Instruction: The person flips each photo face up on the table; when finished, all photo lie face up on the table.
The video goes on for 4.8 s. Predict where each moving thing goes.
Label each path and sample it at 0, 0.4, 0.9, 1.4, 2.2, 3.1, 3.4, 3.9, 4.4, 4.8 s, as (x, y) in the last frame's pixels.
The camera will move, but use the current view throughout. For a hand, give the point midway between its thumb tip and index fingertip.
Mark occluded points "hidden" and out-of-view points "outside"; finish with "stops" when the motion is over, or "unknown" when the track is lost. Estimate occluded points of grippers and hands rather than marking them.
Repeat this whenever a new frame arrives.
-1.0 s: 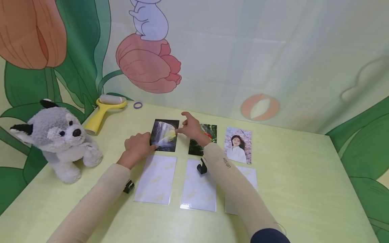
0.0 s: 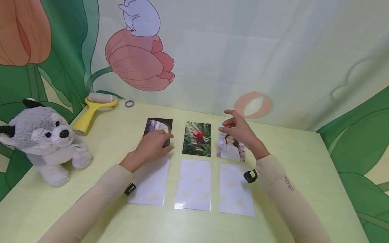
photo of woman in forest: (236, 189) (236, 189) (236, 189) (236, 189) (239, 190) (239, 186) (237, 182) (234, 173) (238, 167) (237, 164)
left hand: (175, 141) (204, 162) (221, 190) (227, 197) (227, 196) (229, 192) (233, 193) (235, 185) (237, 177) (235, 173)
right hand: (220, 120) (232, 133) (241, 151) (241, 164) (241, 159) (239, 162) (239, 157) (241, 148) (246, 142) (246, 140)

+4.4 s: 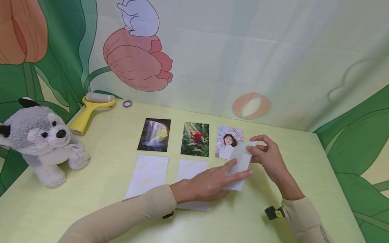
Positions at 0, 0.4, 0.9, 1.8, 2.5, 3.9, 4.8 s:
photo of woman in forest: (238, 167) (237, 164) (237, 161) (233, 153) (230, 145) (231, 145) (235, 154)
left hand: (235, 177) (234, 173) (232, 166) (225, 150) (222, 142) (218, 140) (215, 154)

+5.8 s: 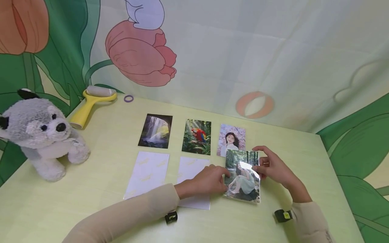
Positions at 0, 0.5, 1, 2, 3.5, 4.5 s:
photo of woman in forest: (243, 176) (245, 188) (243, 191) stops
left hand: (225, 177) (227, 194) (228, 194) (196, 185) (193, 188) (194, 189)
right hand: (248, 156) (248, 166) (247, 170) (218, 159) (203, 158) (204, 157)

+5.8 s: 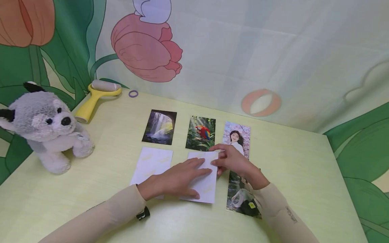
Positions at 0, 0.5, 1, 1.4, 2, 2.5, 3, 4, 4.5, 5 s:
photo of woman in red skirt: (200, 177) (204, 175) (209, 167) (210, 164) (205, 163) (201, 149) (201, 144) (206, 153) (204, 169) (204, 180)
left hand: (205, 179) (211, 182) (215, 177) (214, 169) (209, 152) (200, 140) (197, 136) (194, 143) (193, 166) (192, 180)
right hand: (209, 154) (212, 151) (216, 142) (217, 137) (217, 138) (213, 142) (215, 139) (219, 142) (216, 151) (212, 159)

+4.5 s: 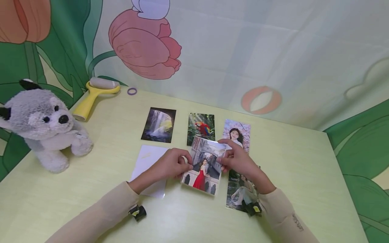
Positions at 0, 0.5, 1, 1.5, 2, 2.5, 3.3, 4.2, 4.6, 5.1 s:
photo of woman in red skirt: (204, 167) (203, 178) (201, 176) stops
left hand: (193, 164) (191, 178) (188, 178) (186, 173) (177, 161) (156, 166) unknown
right hand: (215, 149) (211, 157) (209, 157) (209, 156) (198, 148) (181, 144) (163, 145) (167, 145) (167, 144) (167, 141)

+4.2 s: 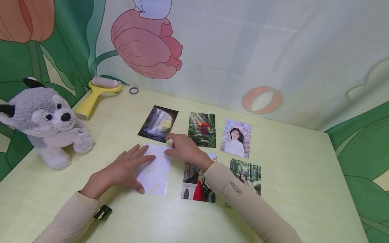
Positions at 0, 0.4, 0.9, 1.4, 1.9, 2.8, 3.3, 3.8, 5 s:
dark portrait photo: (153, 169) (153, 169) (153, 168) (152, 167) (152, 163) (158, 149) (160, 147) (159, 143) (155, 132)
left hand: (154, 170) (154, 169) (154, 169) (154, 167) (154, 159) (163, 149) (163, 145) (162, 140) (148, 125)
right hand: (168, 144) (167, 143) (168, 140) (166, 142) (166, 138) (177, 127) (177, 126) (179, 123) (177, 127)

